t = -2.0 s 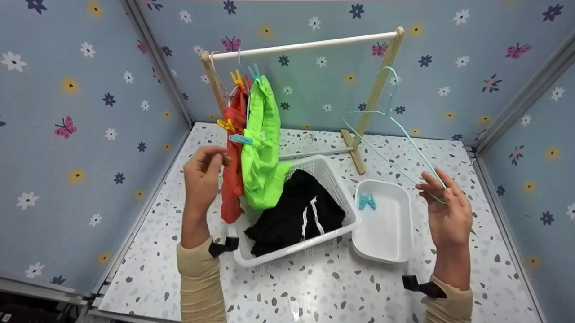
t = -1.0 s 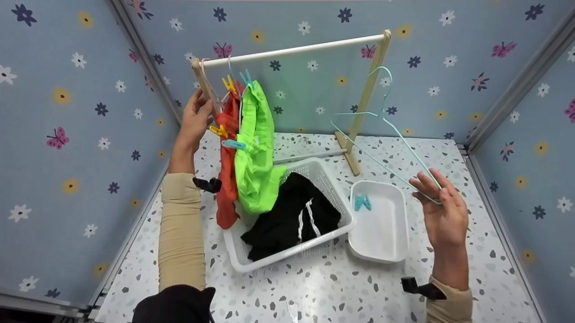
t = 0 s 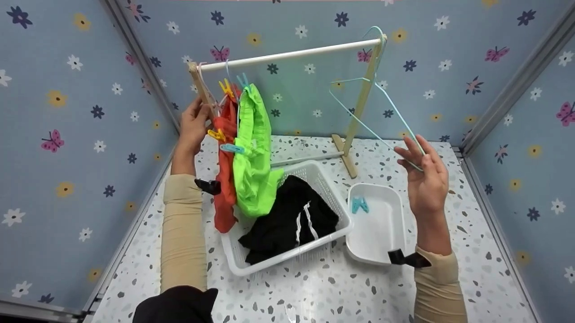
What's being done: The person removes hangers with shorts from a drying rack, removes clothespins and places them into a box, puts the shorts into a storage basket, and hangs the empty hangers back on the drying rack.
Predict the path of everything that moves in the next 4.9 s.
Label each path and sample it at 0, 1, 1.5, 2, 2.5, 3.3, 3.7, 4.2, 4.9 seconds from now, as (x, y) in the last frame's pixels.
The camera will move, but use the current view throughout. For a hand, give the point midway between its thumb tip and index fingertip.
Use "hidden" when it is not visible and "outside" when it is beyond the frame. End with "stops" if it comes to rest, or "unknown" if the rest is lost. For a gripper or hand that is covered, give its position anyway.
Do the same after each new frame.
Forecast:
mint green wire hanger: (375, 106) (361, 104) (353, 102) (353, 97) stops
light blue wire hanger: (236, 102) (236, 102) (236, 102) (236, 102) (236, 102) (243, 103) (247, 104) (265, 105) (282, 98)
neon green shorts: (253, 156) (253, 156) (253, 156) (253, 156) (253, 156) (255, 141) (261, 145) (275, 153) (290, 151)
turquoise clothespin: (232, 149) (232, 149) (232, 149) (232, 149) (232, 149) (254, 145) (264, 139) (284, 132) (307, 121)
turquoise clothespin: (243, 81) (243, 81) (243, 81) (243, 81) (243, 81) (230, 77) (227, 81) (242, 82) (257, 75)
right hand: (413, 141) (386, 140) (374, 160) (324, 190) (254, 188) (260, 169) (271, 156) (290, 151) (315, 143)

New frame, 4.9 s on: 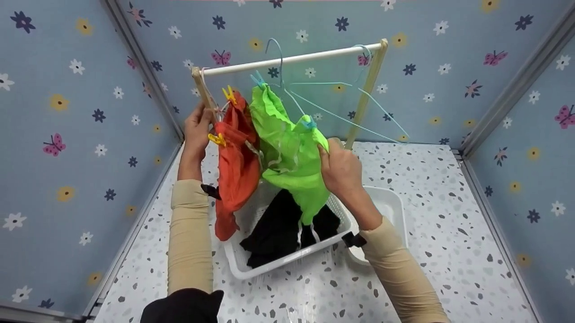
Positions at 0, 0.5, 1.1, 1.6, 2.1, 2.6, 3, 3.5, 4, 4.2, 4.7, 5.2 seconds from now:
light blue wire hanger: (284, 102) (306, 112) (320, 135) (326, 142) (303, 152) (275, 146) (262, 149) (277, 159) (292, 165) (297, 169) (302, 174) (310, 182)
neon green shorts: (292, 154) (316, 166) (336, 185) (328, 195) (310, 200) (281, 198) (265, 200) (263, 207) (272, 208) (276, 210) (281, 214) (287, 218)
turquoise clothespin: (309, 125) (342, 135) (380, 154) (399, 157) (380, 160) (348, 144) (331, 143) (327, 159) (334, 166) (336, 168) (341, 175) (346, 183)
turquoise clothespin: (259, 79) (276, 88) (269, 118) (257, 129) (228, 146) (198, 146) (185, 151) (209, 154) (234, 160) (240, 163) (249, 170) (262, 178)
left hand: (203, 100) (202, 100) (202, 100) (196, 106) (209, 154) (181, 161) (164, 167) (180, 169) (204, 172) (211, 175) (224, 180) (237, 191)
right hand: (317, 146) (347, 157) (386, 174) (401, 174) (381, 171) (350, 155) (333, 151) (324, 161) (331, 162) (334, 162) (336, 167) (342, 175)

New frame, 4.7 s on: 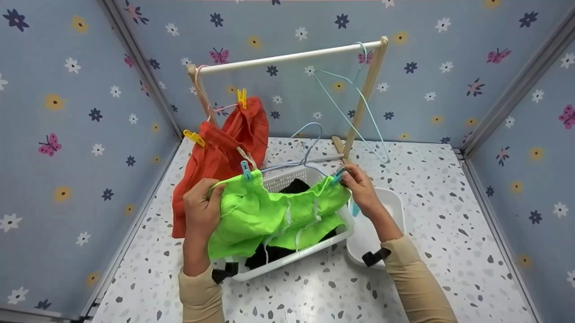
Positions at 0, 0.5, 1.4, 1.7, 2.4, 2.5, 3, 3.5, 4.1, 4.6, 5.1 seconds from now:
light blue wire hanger: (300, 175) (309, 183) (309, 185) (307, 185) (306, 185) (306, 184) (306, 184) (306, 185) (307, 187) (311, 188) (317, 190)
neon green shorts: (279, 215) (285, 219) (285, 219) (283, 220) (283, 220) (283, 220) (283, 219) (283, 221) (283, 222) (285, 224) (280, 229)
turquoise clothespin: (340, 176) (345, 184) (355, 183) (365, 183) (369, 183) (368, 183) (365, 190) (367, 204) (370, 211) stops
turquoise clothespin: (246, 170) (260, 179) (261, 184) (258, 183) (257, 184) (258, 185) (258, 185) (258, 186) (258, 187) (263, 190) (278, 197)
left hand: (220, 181) (234, 192) (235, 197) (234, 197) (234, 197) (235, 198) (234, 198) (234, 199) (233, 199) (237, 205) (250, 212)
right hand: (335, 168) (341, 175) (359, 175) (371, 175) (367, 173) (365, 172) (359, 180) (361, 190) (363, 186) (350, 183) (294, 191)

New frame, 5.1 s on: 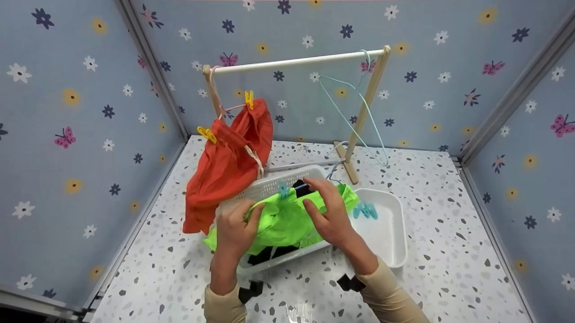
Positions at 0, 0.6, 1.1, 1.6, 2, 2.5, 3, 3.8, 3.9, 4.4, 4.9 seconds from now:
light blue wire hanger: (322, 186) (334, 190) (337, 191) (333, 188) (325, 187) (320, 187) stops
neon green shorts: (286, 222) (288, 226) (291, 227) (291, 224) (291, 220) stops
turquoise clothespin: (284, 191) (296, 200) (304, 205) (319, 195) (338, 195) (364, 198) (373, 200) (374, 203) (374, 204) (380, 207) (380, 207)
left hand: (257, 204) (268, 211) (272, 213) (266, 212) (259, 206) (254, 207) (252, 206) stops
right hand: (300, 184) (288, 190) (295, 191) (314, 183) (331, 187) (354, 193) (365, 193) (365, 192) (365, 192) (367, 196) (364, 189)

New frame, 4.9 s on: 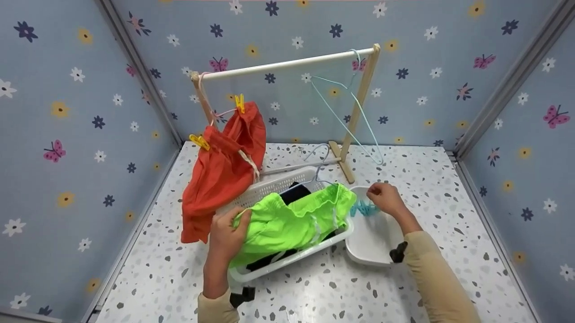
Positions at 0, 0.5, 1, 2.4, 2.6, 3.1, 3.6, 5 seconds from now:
light blue wire hanger: (312, 188) (310, 189) (294, 189) (252, 200) (243, 197) (242, 195) (249, 195) (299, 189)
neon green shorts: (290, 222) (290, 224) (286, 222) (274, 223) (271, 219) (270, 221) (271, 221) (283, 218)
left hand: (245, 210) (243, 210) (237, 208) (224, 208) (219, 205) (218, 202) (224, 201) (267, 191)
right hand: (360, 189) (340, 189) (333, 184) (322, 180) (327, 180) (323, 192) (316, 203) (359, 179)

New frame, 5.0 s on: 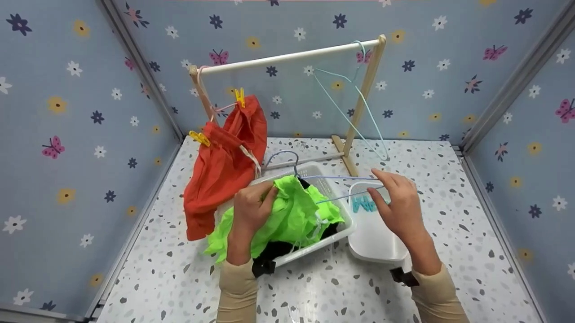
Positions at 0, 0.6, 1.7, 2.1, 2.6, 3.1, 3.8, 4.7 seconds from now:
light blue wire hanger: (301, 186) (334, 189) (343, 186) (347, 183) (351, 183) (366, 174) (371, 160) (374, 135)
neon green shorts: (284, 217) (305, 214) (298, 214) (297, 214) (296, 212) (293, 216) stops
left hand: (267, 188) (300, 178) (281, 184) (270, 184) (257, 180) (270, 182) (257, 190) (163, 157)
right hand: (363, 176) (396, 190) (397, 189) (403, 190) (408, 192) (420, 190) (424, 185) (413, 170)

